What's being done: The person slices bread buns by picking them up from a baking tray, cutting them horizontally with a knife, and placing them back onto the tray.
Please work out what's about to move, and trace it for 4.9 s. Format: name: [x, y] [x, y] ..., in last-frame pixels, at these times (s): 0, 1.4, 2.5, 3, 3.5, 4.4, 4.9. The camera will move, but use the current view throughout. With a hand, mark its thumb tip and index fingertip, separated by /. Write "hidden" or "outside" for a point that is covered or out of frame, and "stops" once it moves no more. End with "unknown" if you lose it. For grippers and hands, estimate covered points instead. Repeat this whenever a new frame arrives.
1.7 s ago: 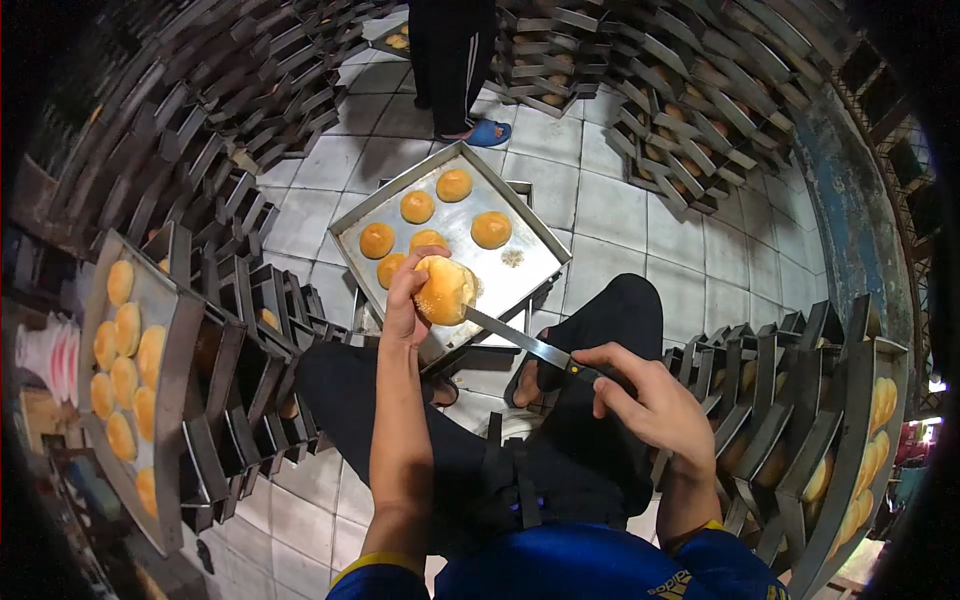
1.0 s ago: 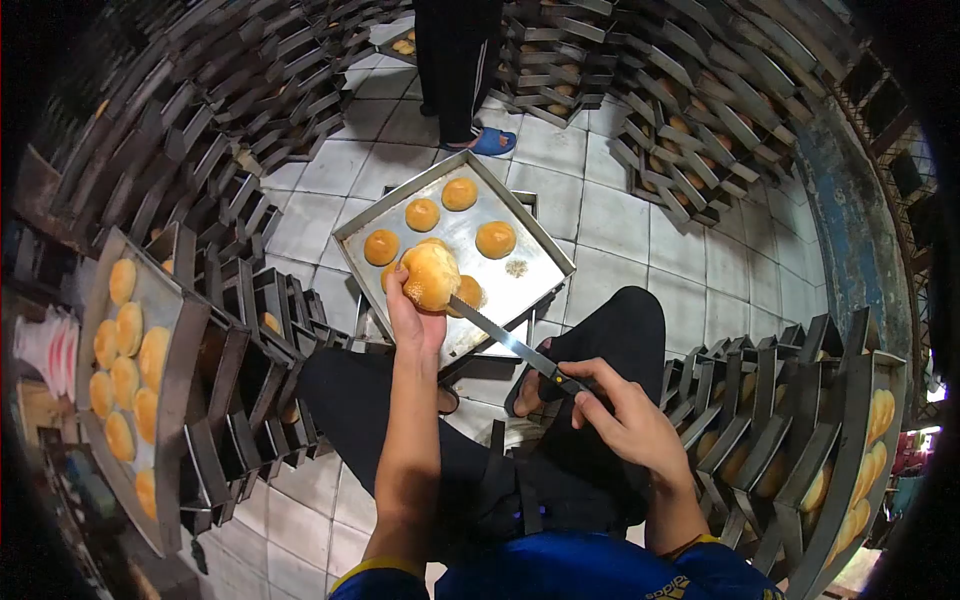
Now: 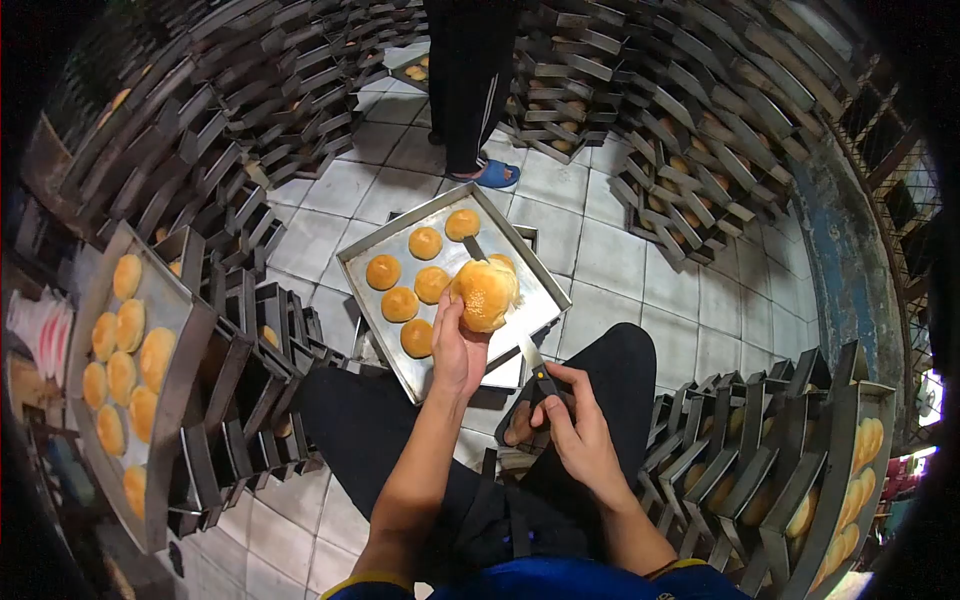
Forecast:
long serrated knife: [523, 342] [510, 349] [547, 380] [624, 342] [597, 327] [583, 303] [584, 297]
golden bread bun: [485, 294] [498, 314] [471, 305] [460, 298] [477, 305] [508, 323] [531, 335]
left hand: [453, 298]/[461, 274] [476, 300]/[487, 286] [457, 300]/[468, 290] [445, 296]/[459, 283] [471, 302]/[476, 293] [498, 308]/[508, 302] [525, 322]/[535, 321]
right hand: [552, 401]/[551, 372] [546, 392]/[535, 368] [576, 419]/[564, 394] [641, 405]/[636, 371] [608, 381]/[605, 350] [586, 352]/[574, 345] [578, 350]/[569, 347]

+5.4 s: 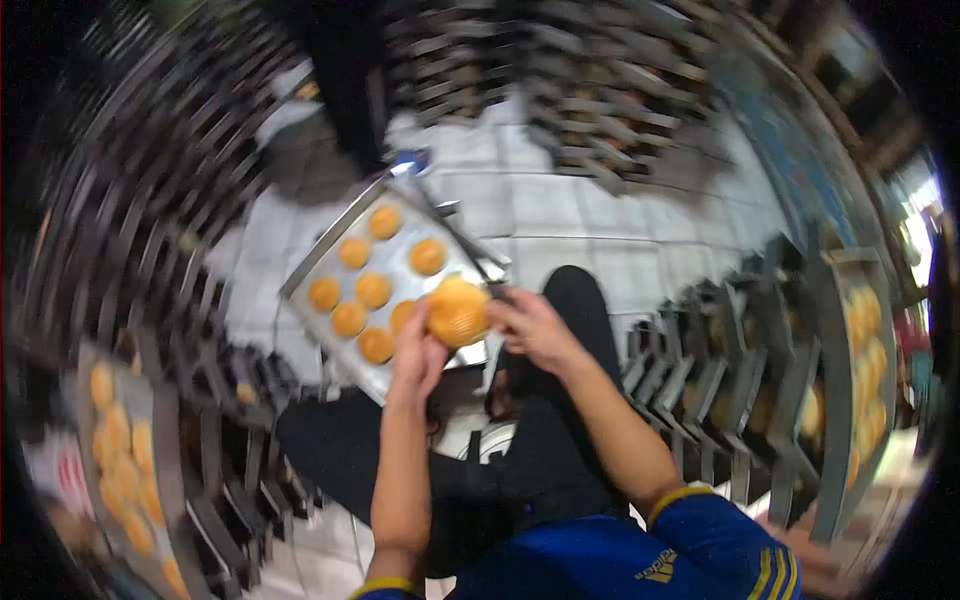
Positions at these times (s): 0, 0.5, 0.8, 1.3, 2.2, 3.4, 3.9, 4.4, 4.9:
long serrated knife: [473, 258] [501, 202] [526, 193] [522, 196] [437, 257] [412, 335] [421, 318] [429, 329] [428, 343]
golden bread bun: [458, 312] [438, 296] [460, 281] stops
golden bread bun: [427, 256] [427, 256] [427, 256] [426, 262] [363, 255] [359, 304] [405, 320] [403, 336] [375, 325]
left hand: [422, 301]/[440, 290] [409, 283]/[424, 276] [438, 263]/[450, 264] [408, 260]/[399, 269] [325, 259]/[346, 238] [320, 307]/[338, 284] [369, 307]/[386, 289] [378, 317]/[391, 304] [349, 311]/[359, 294]
right hand: [487, 307]/[482, 302] [519, 247]/[508, 250] [542, 233]/[528, 239] [544, 232]/[526, 241] [479, 306]/[475, 310] [471, 394]/[473, 385] [474, 367]/[469, 369] [494, 369]/[490, 379] [495, 390]/[496, 396]

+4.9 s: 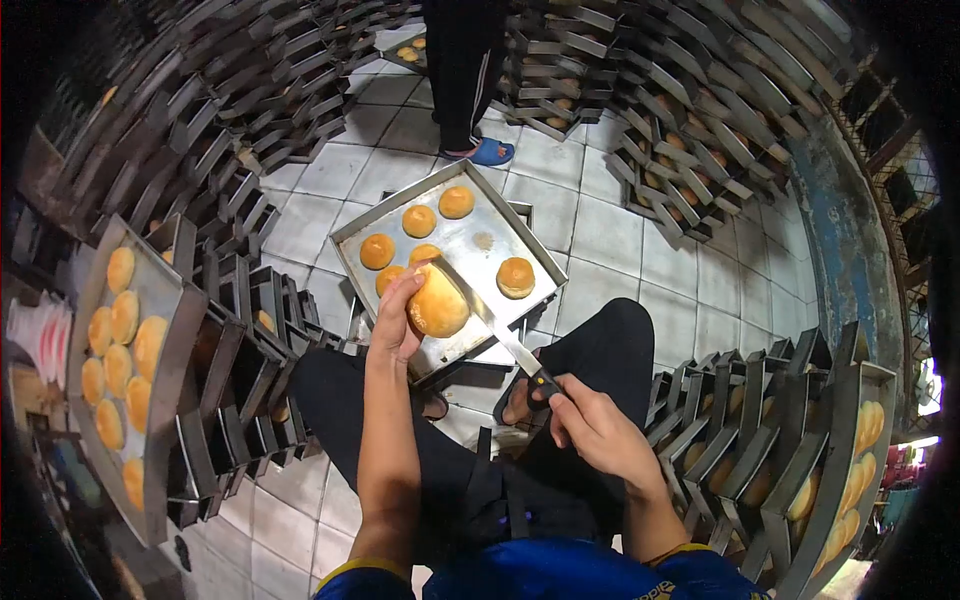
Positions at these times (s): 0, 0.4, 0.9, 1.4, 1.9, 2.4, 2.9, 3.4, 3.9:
long serrated knife: [502, 333] [495, 337] [489, 345] [496, 352] [499, 354] [488, 352] [509, 368] [492, 335] [488, 327]
golden bread bun: [437, 298] [408, 283] [397, 281] [400, 286] [401, 285] [408, 286] [420, 294] [424, 275] [434, 266]
left hand: [420, 276]/[432, 262] [381, 267]/[399, 253] [365, 271]/[381, 251] [367, 270]/[383, 249] [374, 270]/[390, 249] [379, 271]/[395, 254] [398, 271]/[411, 254] [395, 270]/[411, 254] [406, 275]/[421, 257]
right hand: [555, 397]/[550, 403] [560, 412]/[551, 410] [557, 420]/[550, 407] [568, 419]/[562, 408] [564, 417]/[558, 406] [549, 421]/[545, 409] [571, 421]/[569, 418] [537, 401]/[534, 395] [525, 397]/[519, 381]

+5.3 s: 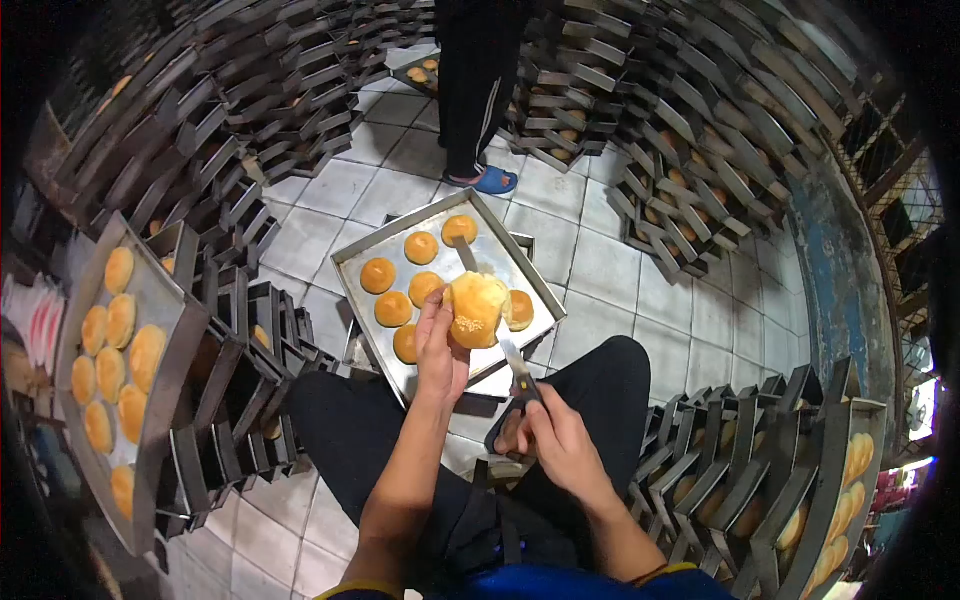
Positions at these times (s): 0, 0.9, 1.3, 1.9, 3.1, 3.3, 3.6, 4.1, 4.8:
long serrated knife: [506, 339] [511, 336] [503, 339] [500, 338] [487, 366] [503, 381] [579, 343] [615, 319] [604, 323]
golden bread bun: [478, 309] [480, 291] [479, 291] [480, 295] [470, 294] [463, 293] [442, 288] [480, 290] [480, 290]
left hand: [444, 303]/[447, 286] [436, 301]/[464, 279] [444, 299]/[460, 277] [453, 301]/[464, 280] [451, 301]/[461, 284] [449, 299]/[452, 283] [436, 284]/[430, 279] [398, 256]/[377, 254] [391, 264]/[368, 251]
right hand: [535, 404]/[521, 401] [537, 396]/[519, 396] [529, 398]/[515, 401] [529, 389]/[509, 390] [520, 414]/[500, 422] [540, 425]/[522, 436] [610, 408]/[591, 417] [625, 370]/[605, 380] [611, 371]/[599, 379]

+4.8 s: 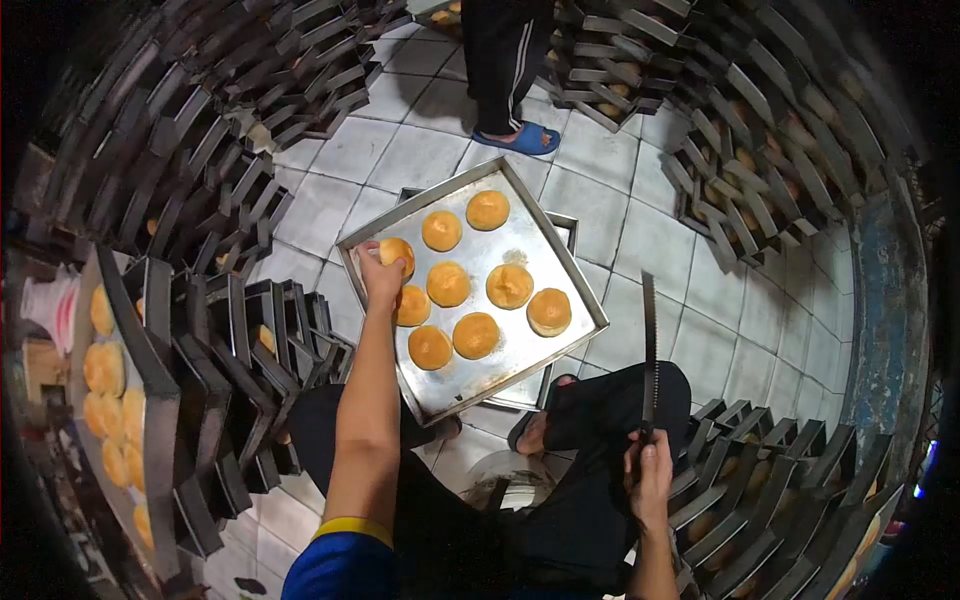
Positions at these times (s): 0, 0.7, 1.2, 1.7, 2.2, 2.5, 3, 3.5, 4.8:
long serrated knife: [651, 375] [494, 439] [521, 473] [511, 488] [536, 515] [537, 517] [526, 514] [544, 485] [505, 436]
golden bread bun: [394, 258] [397, 367] [391, 380] [400, 384] [421, 395] [425, 394] [408, 374] [396, 351] [469, 376]
left hand: [402, 258]/[374, 242] [357, 357]/[385, 330] [352, 360]/[382, 339] [366, 362]/[392, 343] [397, 378]/[420, 349] [403, 375]/[425, 350] [376, 356]/[398, 339] [363, 345]/[386, 327] [429, 373]/[448, 346]
right hand: [647, 443]/[632, 440] [552, 528]/[549, 512] [582, 552]/[589, 526] [582, 555]/[587, 528] [597, 564]/[602, 534] [597, 566]/[601, 533] [587, 563]/[590, 532] [590, 557]/[591, 529] [530, 502]/[517, 498]

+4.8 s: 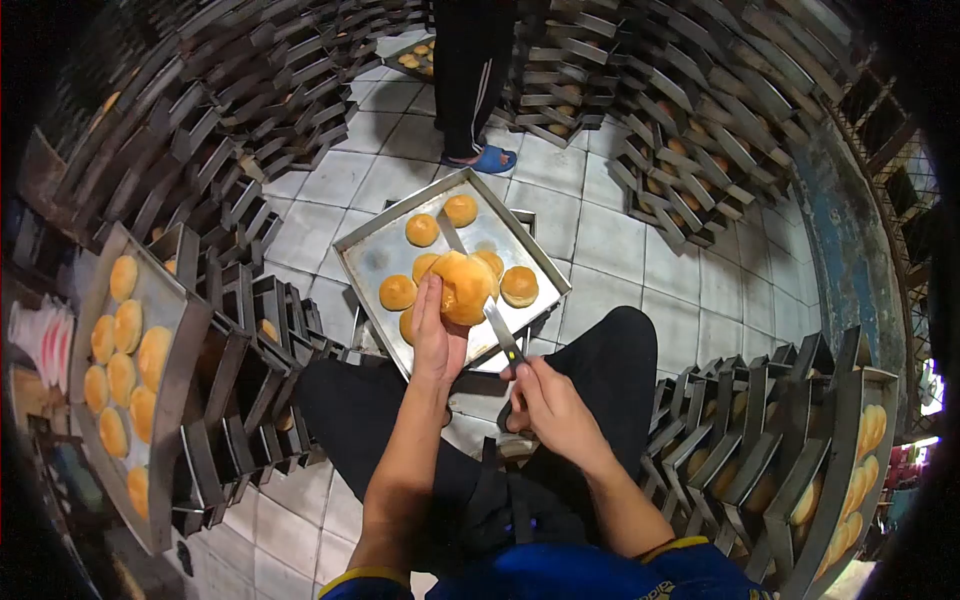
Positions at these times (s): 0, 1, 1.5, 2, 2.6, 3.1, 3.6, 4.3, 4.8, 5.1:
long serrated knife: [494, 315] [470, 319] [454, 335] [442, 337] [541, 264] [536, 272] [514, 266] [486, 329] [481, 337] [485, 327]
golden bread bun: [461, 288] [454, 292] [437, 288] [423, 285] [379, 251] stops
golden bread bun: [422, 229] [422, 229] [422, 229] [422, 229] [422, 229] [427, 227] [440, 227] [426, 293] [426, 307] [458, 321]
left hand: [430, 279]/[444, 264] [431, 277]/[445, 267] [410, 278]/[422, 268] [394, 275]/[409, 265] [374, 230]/[353, 223] [422, 225]/[412, 224] [415, 218]/[426, 211] [401, 283]/[421, 271] [408, 293]/[424, 273] [443, 307]/[462, 292]
right hand: [523, 370]/[512, 381] [508, 367]/[501, 384] [486, 371]/[483, 394] [475, 367]/[472, 392] [572, 305]/[559, 324] [567, 305]/[557, 322] [557, 315]/[549, 332] [540, 398]/[540, 408] [539, 398]/[534, 414] [526, 379]/[523, 397]

